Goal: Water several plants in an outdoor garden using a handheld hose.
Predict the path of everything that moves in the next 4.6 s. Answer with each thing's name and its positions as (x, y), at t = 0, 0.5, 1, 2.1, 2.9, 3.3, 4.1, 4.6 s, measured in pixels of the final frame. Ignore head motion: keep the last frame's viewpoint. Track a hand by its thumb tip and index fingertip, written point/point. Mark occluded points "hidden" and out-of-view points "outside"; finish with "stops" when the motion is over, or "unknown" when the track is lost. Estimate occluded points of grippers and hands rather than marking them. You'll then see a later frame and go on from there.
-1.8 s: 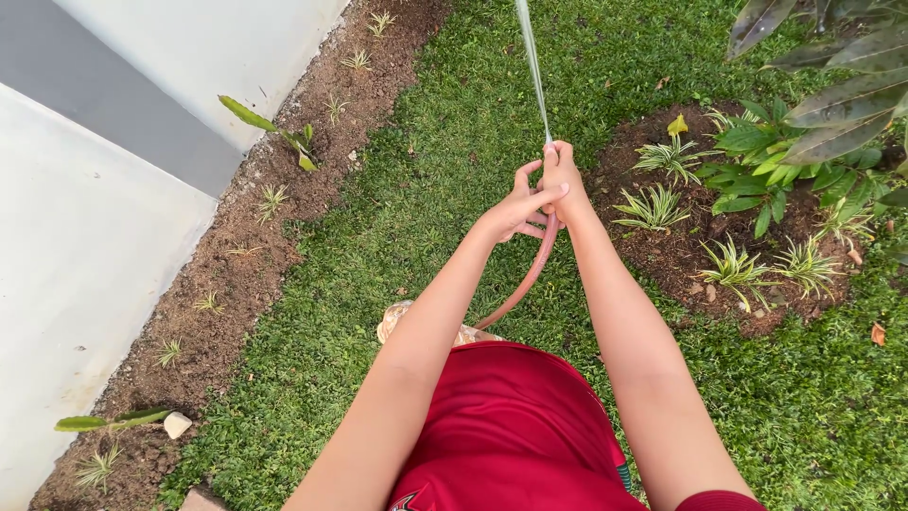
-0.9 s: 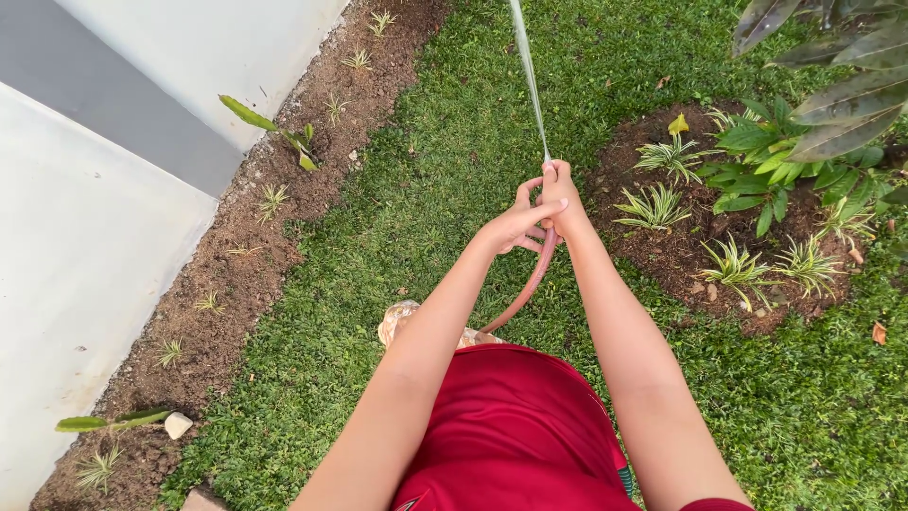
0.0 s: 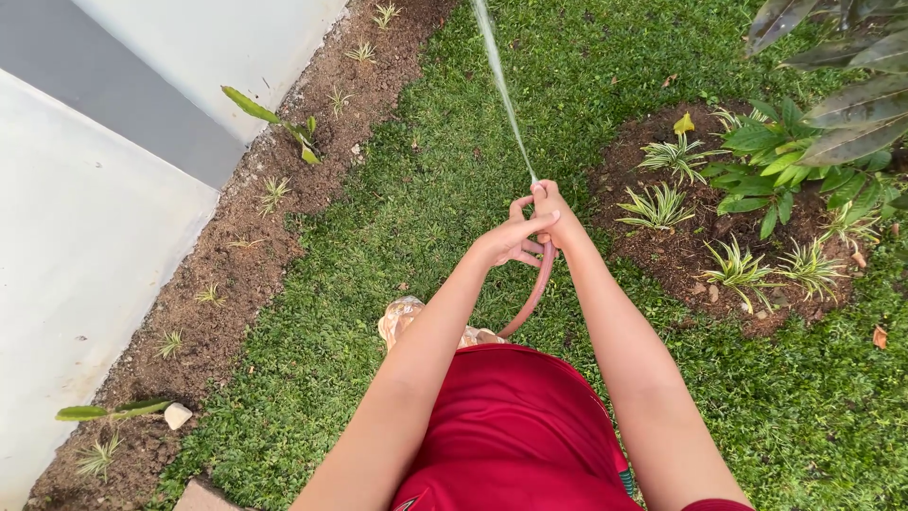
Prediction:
orange-red garden hose: (539, 287) (532, 320) (537, 311) (481, 357) (479, 361) (482, 362) (490, 355) (492, 356)
left hand: (555, 215)/(531, 199) (502, 243)/(501, 249) (447, 261)/(455, 258) (409, 296)/(416, 291) (391, 288)/(399, 281) (402, 283)/(408, 278) (412, 279)/(419, 272) (418, 277)/(423, 272)
right hand: (536, 185)/(531, 188) (504, 242)/(500, 245) (517, 225)/(513, 228) (445, 285)/(445, 288) (442, 287)/(442, 291) (446, 289)/(446, 291) stops

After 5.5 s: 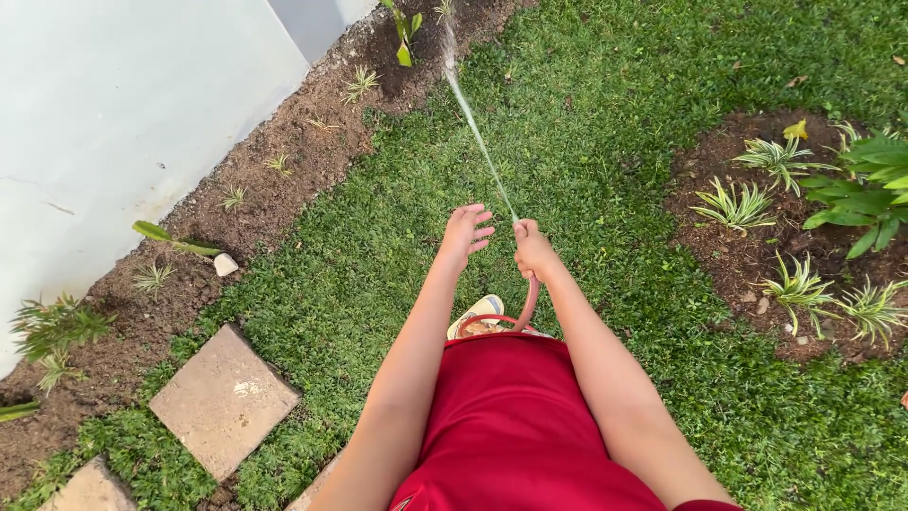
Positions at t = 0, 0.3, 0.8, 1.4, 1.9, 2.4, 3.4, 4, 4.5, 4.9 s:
orange-red garden hose: (529, 305) (534, 299) (536, 294) (535, 295) (530, 298) (526, 298) (551, 295) (555, 299) (572, 288) (579, 293)
left hand: (474, 210)/(482, 206) (474, 211)/(481, 207) (475, 211)/(483, 207) (475, 209)/(483, 204) (473, 209)/(482, 205) (472, 209)/(481, 205) (506, 216)/(514, 212) (504, 220)/(514, 216) stops
right hand: (516, 224)/(514, 229) (540, 204)/(536, 208) (549, 195)/(545, 197) (532, 200)/(529, 203) (514, 208)/(513, 210) (512, 206)/(511, 207) (564, 198)/(557, 202) (562, 203)/(558, 206) (597, 182)/(591, 186) (601, 191)/(596, 195)

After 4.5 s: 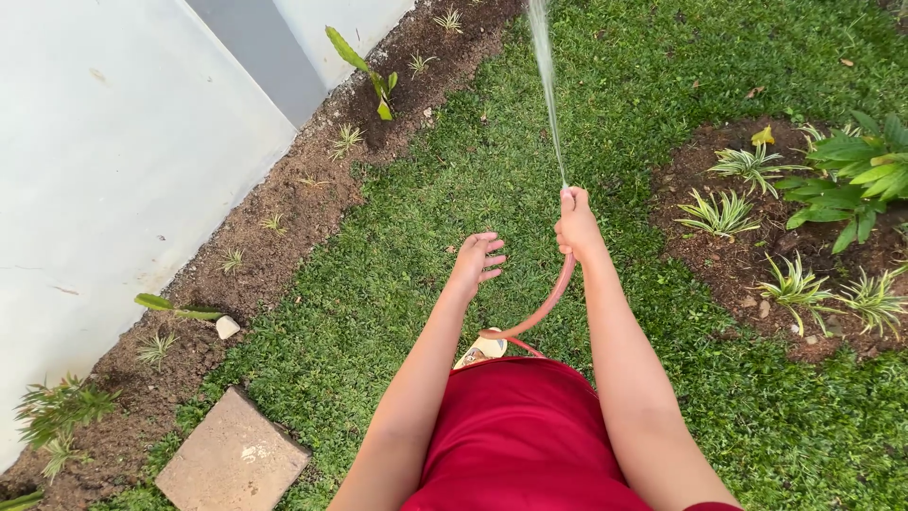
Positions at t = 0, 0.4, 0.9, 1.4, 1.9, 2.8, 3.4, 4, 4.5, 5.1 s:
orange-red garden hose: (555, 295) (562, 299) (563, 307) (572, 301) (577, 303) (580, 307) (579, 311) (575, 313) (561, 322) (569, 311)
right hand: (565, 192)/(560, 197) (570, 201)/(566, 205) (564, 212)/(559, 215) (585, 198)/(582, 204) (593, 203)/(589, 208) (592, 207)/(588, 212) (586, 213)/(581, 217) (573, 220)/(569, 224) (548, 235)/(546, 240) (556, 220)/(552, 226)

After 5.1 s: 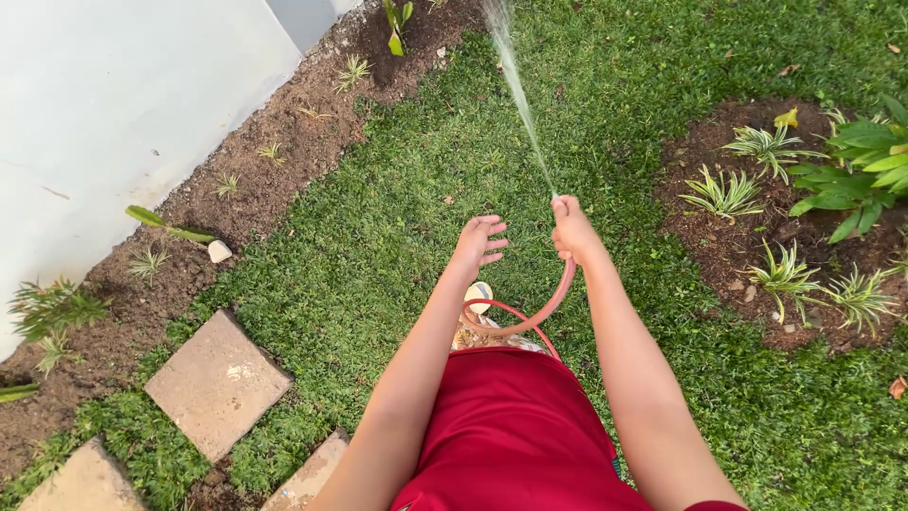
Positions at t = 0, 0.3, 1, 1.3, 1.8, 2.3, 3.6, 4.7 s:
orange-red garden hose: (558, 297) (559, 297) (553, 300) (556, 300) (538, 310) (567, 290) (469, 324) (464, 276)
left hand: (488, 223)/(498, 218) (489, 222)/(498, 218) (488, 223)/(498, 219) (489, 223)/(498, 218) (485, 223)/(495, 219) (487, 226)/(496, 221) (421, 234)/(421, 230) (371, 251)/(376, 245)
right hand: (556, 202)/(551, 207) (553, 206)/(550, 211) (543, 214)/(539, 218) (547, 210)/(544, 214) (519, 230)/(516, 231) (580, 190)/(575, 194) (436, 253)/(435, 252) (424, 203)/(428, 206)

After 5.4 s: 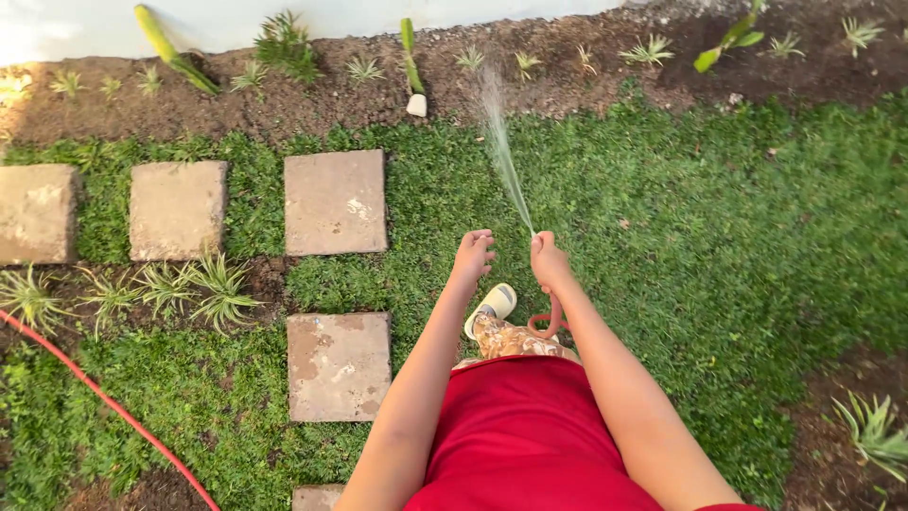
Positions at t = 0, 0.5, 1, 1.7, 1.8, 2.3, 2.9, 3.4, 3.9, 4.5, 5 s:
orange-red garden hose: (555, 318) (552, 313) (501, 329) (475, 330) (483, 334) (504, 331) stops
left hand: (485, 237)/(490, 233) (463, 232)/(470, 228) (465, 212)/(470, 212) (464, 219)/(470, 218) (465, 221)/(472, 217) (476, 223)/(484, 222) stops
right hand: (534, 238)/(538, 238) (550, 233)/(555, 238) (491, 244)/(497, 245) (480, 248)/(488, 247) (491, 249)/(497, 250) (541, 254)/(546, 256) (530, 257)/(536, 261) (540, 259)/(546, 261) (534, 263)/(538, 266) (529, 258)/(534, 261) (503, 252)/(510, 253)

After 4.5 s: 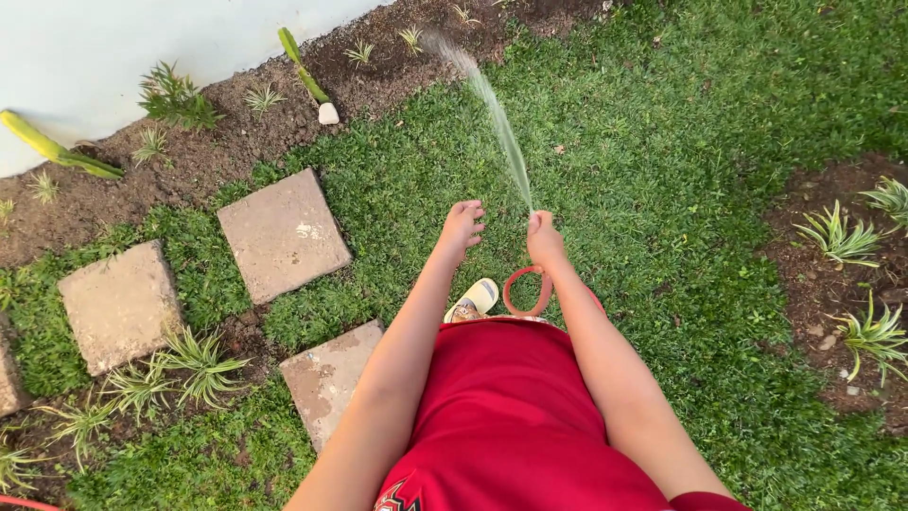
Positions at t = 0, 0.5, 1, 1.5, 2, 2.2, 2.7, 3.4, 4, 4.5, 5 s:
right hand: (532, 216)/(536, 216) (503, 221)/(509, 219) (488, 227)/(493, 224) (492, 227)/(498, 225) (521, 222)/(526, 223) (534, 219)/(538, 221) (561, 214)/(562, 218) (538, 219)/(542, 222) (506, 225)/(512, 225) (522, 214)/(528, 211) (542, 198)/(544, 199)

